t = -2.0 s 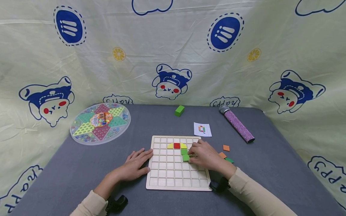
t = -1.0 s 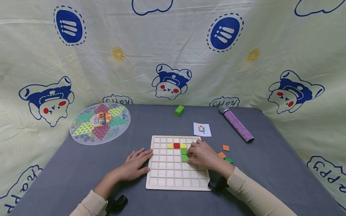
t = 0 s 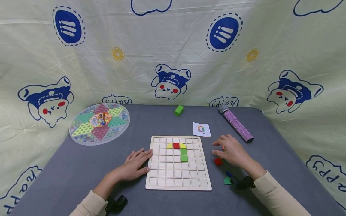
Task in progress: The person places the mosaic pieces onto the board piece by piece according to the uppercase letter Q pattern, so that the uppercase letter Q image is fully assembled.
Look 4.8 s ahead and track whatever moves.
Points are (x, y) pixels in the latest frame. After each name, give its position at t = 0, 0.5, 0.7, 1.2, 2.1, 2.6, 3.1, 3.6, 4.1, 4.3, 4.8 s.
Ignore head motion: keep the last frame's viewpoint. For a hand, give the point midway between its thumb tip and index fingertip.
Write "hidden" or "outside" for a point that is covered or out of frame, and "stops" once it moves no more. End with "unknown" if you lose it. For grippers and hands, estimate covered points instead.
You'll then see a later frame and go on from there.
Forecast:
orange square tile: (225, 147) (225, 147) (225, 147) (225, 148) (226, 148) (222, 147) (206, 148) (186, 150) (174, 151) (172, 152) (170, 152)
right hand: (218, 148) (229, 146) (230, 146) (232, 147) (232, 147) (229, 146) (213, 147) (193, 150) (181, 151) (180, 151) (178, 151)

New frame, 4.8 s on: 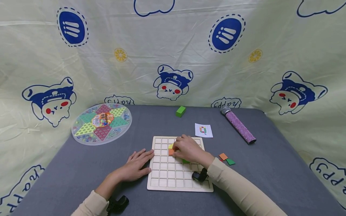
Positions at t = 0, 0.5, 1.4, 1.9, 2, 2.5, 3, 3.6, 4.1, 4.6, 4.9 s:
right hand: (179, 152) (179, 152) (190, 149) (211, 148) (215, 148) (222, 151) (225, 152) (229, 155) stops

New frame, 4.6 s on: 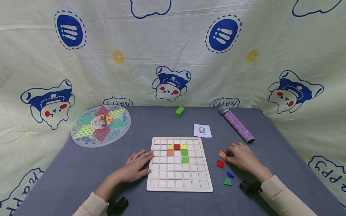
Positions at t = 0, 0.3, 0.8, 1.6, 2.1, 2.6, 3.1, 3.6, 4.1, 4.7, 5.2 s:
orange square tile: (223, 155) (222, 153) (209, 151) (178, 156) (172, 158) stops
right hand: (230, 155) (229, 153) (216, 151) (187, 155) (181, 157) (179, 158) (179, 158) (187, 155) (206, 153) (226, 156) (234, 160)

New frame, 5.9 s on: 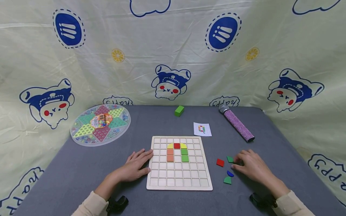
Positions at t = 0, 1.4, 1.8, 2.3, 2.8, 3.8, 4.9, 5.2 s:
dark green quarter-circle tile: (230, 160) (223, 156) (219, 155) (201, 156) (180, 162) (171, 166) stops
right hand: (237, 165) (229, 157) (225, 155) (207, 157) (188, 162) (179, 166) (185, 162) (196, 158)

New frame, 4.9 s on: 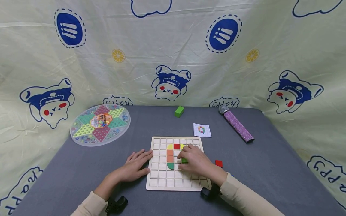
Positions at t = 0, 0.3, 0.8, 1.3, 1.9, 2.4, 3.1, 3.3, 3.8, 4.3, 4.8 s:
red square tile: (219, 164) (219, 164) (219, 164) (219, 164) (219, 163) (219, 164) (219, 163) (218, 163) (206, 161) (187, 164) (180, 166)
right hand: (185, 162) (196, 159) (215, 159) (223, 162) (225, 163) (226, 163) (226, 163) (225, 163) (213, 161) (195, 164) (188, 165)

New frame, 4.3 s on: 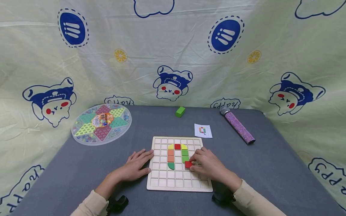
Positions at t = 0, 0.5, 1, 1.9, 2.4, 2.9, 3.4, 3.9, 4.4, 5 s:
red square tile: (188, 164) (181, 166) stops
right hand: (196, 164) (189, 165) (187, 165) (187, 165) (200, 165) (218, 173) (230, 178) (236, 184) (233, 184) (229, 181)

